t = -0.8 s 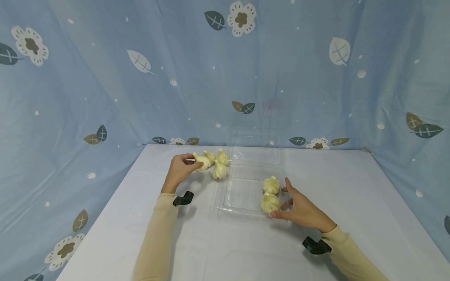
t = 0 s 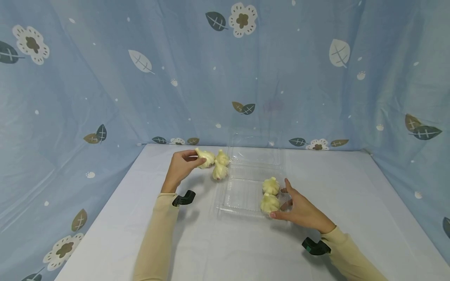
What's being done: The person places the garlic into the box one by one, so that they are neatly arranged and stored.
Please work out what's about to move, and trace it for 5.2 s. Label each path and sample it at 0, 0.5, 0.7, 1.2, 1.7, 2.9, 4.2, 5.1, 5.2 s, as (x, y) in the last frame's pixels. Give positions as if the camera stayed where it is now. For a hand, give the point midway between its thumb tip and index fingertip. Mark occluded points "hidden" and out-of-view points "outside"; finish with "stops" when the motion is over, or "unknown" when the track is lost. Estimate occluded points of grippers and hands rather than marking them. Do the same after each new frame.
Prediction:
garlic bulb: (205, 159) (213, 157) (217, 157) (226, 154) (236, 154) (252, 165) (257, 177) (255, 184) (255, 184)
left hand: (202, 156) (210, 155) (213, 154) (223, 152) (233, 152) (251, 163) (256, 178) (254, 183) (254, 184)

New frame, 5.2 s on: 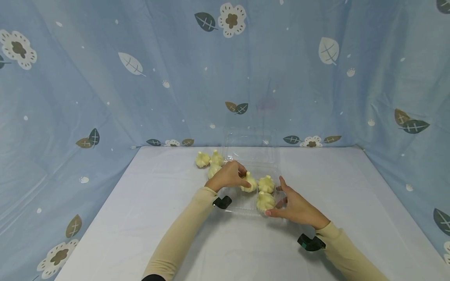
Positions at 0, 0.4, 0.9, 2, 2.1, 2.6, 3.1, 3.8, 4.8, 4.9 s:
left hand: (249, 183) (249, 184) (247, 187) (249, 181) (248, 179) (239, 162) (218, 147) (194, 139) (192, 150) (193, 151)

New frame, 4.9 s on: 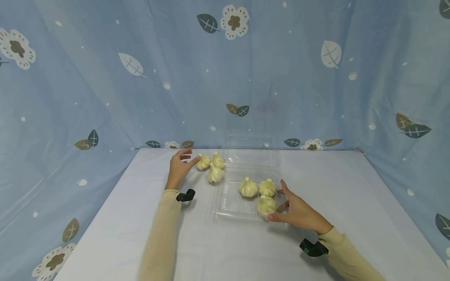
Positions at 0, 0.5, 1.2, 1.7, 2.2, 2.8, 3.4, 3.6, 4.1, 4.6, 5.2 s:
garlic bulb: (203, 162) (203, 162) (203, 160) (202, 161) (201, 161) (199, 159) (197, 154) (198, 152) (200, 148) (202, 146) (206, 146)
left hand: (193, 153) (197, 157) (200, 160) (199, 161) (197, 161) (196, 159) (194, 153) (194, 151) (197, 148) (199, 146) (203, 146)

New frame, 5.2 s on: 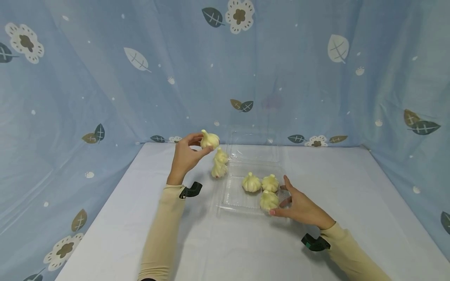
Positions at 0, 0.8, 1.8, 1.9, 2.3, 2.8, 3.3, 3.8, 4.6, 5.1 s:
garlic bulb: (210, 140) (220, 147) (234, 163) (235, 165) (239, 171) (244, 179) (249, 185) (249, 190) (250, 195) (250, 197)
left hand: (207, 141) (216, 148) (231, 165) (233, 167) (237, 173) (242, 180) (245, 188) (246, 193) (247, 197) (247, 200)

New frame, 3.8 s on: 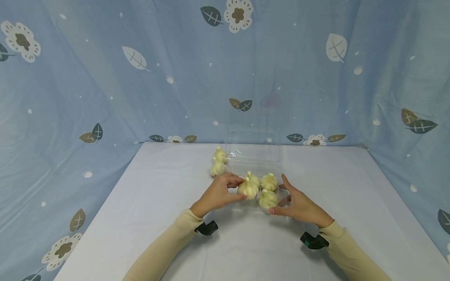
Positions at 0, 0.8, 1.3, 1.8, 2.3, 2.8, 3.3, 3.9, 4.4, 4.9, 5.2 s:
left hand: (245, 192) (246, 196) (246, 199) (247, 199) (247, 200) (247, 200) (247, 200) (244, 192) (233, 170) (217, 150) (206, 144)

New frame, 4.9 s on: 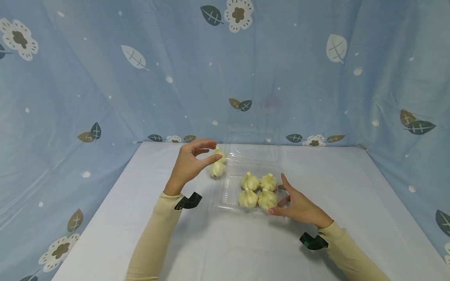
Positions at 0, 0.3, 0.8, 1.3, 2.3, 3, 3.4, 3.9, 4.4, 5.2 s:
left hand: (217, 151) (206, 144) (200, 141) (201, 143) (208, 155) (213, 163) (214, 166) stops

